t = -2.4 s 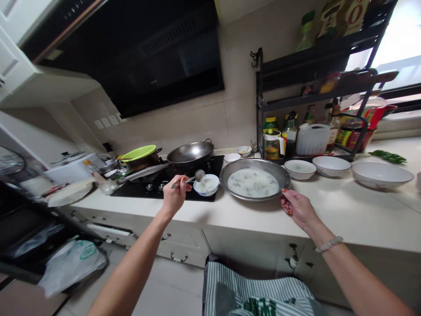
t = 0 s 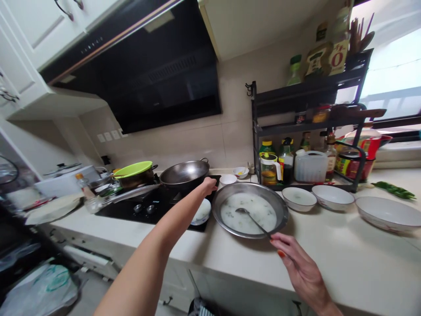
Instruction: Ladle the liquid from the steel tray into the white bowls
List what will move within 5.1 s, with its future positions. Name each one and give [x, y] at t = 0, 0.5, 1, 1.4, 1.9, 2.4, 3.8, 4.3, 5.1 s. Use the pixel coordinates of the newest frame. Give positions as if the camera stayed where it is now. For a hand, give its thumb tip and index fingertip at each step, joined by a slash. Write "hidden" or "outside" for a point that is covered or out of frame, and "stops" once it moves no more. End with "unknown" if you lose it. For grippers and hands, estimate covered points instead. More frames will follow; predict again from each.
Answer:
small white bowl with dark rim: [228, 179] [225, 174] [222, 170] [211, 173] [187, 217] [180, 258] [146, 283] [173, 254] [198, 214]
blue-patterned white bowl: [202, 212] [202, 212] [202, 212] [202, 212] [202, 212] [202, 212] [175, 208] stops
right hand: [282, 253]/[270, 243] [276, 250]/[265, 236] [276, 248]/[264, 236] [280, 242]/[271, 233] [272, 236]/[269, 227] [259, 257]/[272, 252] [181, 211]/[186, 207] [219, 229]/[221, 230] [248, 237]/[254, 243]

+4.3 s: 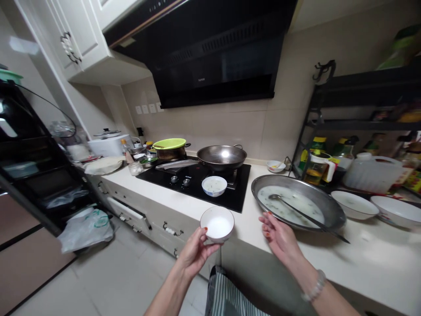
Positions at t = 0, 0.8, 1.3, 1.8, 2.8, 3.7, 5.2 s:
long-handled steel ladle: [303, 214] [303, 214] [303, 212] [319, 215] [315, 215] [326, 215] [327, 209]
small white bowl with dark rim: [217, 224] [237, 196] stops
left hand: [209, 229]/[208, 226] [232, 199]/[233, 198] [233, 195]/[234, 194] stops
right hand: [265, 213]/[265, 215] [304, 227]/[306, 234] [334, 233]/[333, 230] [344, 228]/[340, 223] [338, 217]/[332, 215] [357, 212]/[355, 216] [355, 205]/[354, 208]

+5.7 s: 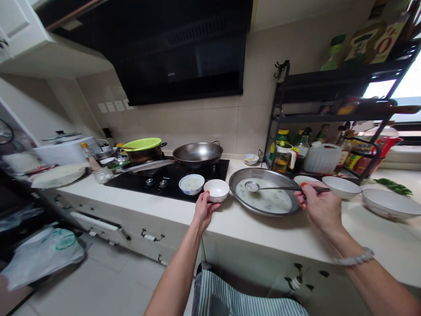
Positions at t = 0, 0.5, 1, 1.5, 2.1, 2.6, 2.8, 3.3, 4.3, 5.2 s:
long-handled steel ladle: [282, 189] [270, 180] [240, 188] [271, 189] [270, 200] [278, 195] [279, 194] [280, 194] [246, 183] [277, 194]
right hand: [298, 182]/[300, 185] [286, 172]/[286, 175] [252, 194]/[246, 190] [290, 188]/[286, 189] [284, 198]/[283, 198] [297, 190]/[300, 193] [297, 188]/[300, 192] [298, 190]/[300, 192] [259, 177]/[259, 179] [293, 194]/[292, 193]

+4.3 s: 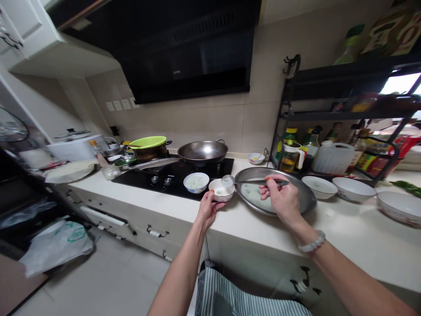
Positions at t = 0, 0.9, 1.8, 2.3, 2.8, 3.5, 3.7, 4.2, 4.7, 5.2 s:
long-handled steel ladle: [253, 183] [285, 194] [293, 200] [299, 200] [300, 197] [296, 193] [289, 183] [250, 184] [259, 187] [290, 196]
right hand: [266, 177]/[266, 179] [302, 195]/[301, 194] [313, 195]/[316, 199] [320, 197]/[322, 198] [322, 194]/[323, 196] [316, 188]/[320, 191] [310, 178]/[311, 179] [264, 179]/[263, 180] [277, 189]/[274, 188] [306, 198]/[305, 197]

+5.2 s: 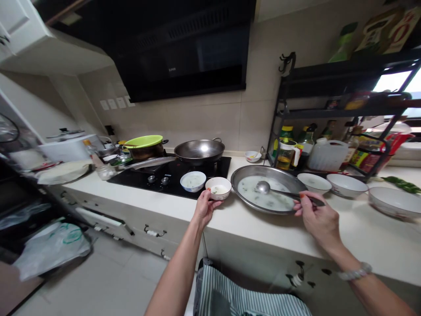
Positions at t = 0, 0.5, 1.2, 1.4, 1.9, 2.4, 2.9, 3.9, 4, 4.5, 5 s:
long-handled steel ladle: [285, 193] [288, 195] [289, 193] [289, 192] [289, 191] [261, 176] [238, 191] [289, 202] [291, 201] [293, 197] [293, 196]
right hand: [301, 195]/[299, 193] [306, 188]/[309, 192] [309, 189]/[312, 190] [310, 188]/[313, 190] [309, 187]/[311, 188] [276, 167]/[278, 170] [254, 202]/[249, 198] [310, 198]/[310, 200] [313, 195]/[313, 199] [314, 193]/[317, 195] [313, 192]/[315, 193]

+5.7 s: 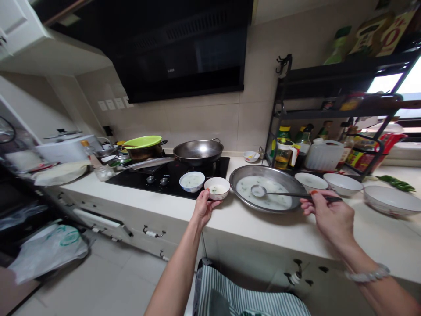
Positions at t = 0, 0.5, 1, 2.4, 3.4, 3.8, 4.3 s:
long-handled steel ladle: [289, 195] [290, 195] [292, 194] [260, 183] [285, 195] [289, 193] [289, 193]
right hand: [307, 190]/[311, 192] [309, 190]/[312, 193] [309, 189]/[312, 192] [278, 180]/[278, 181] [303, 190]/[304, 194] [308, 189]/[312, 192] [308, 189]/[311, 191]

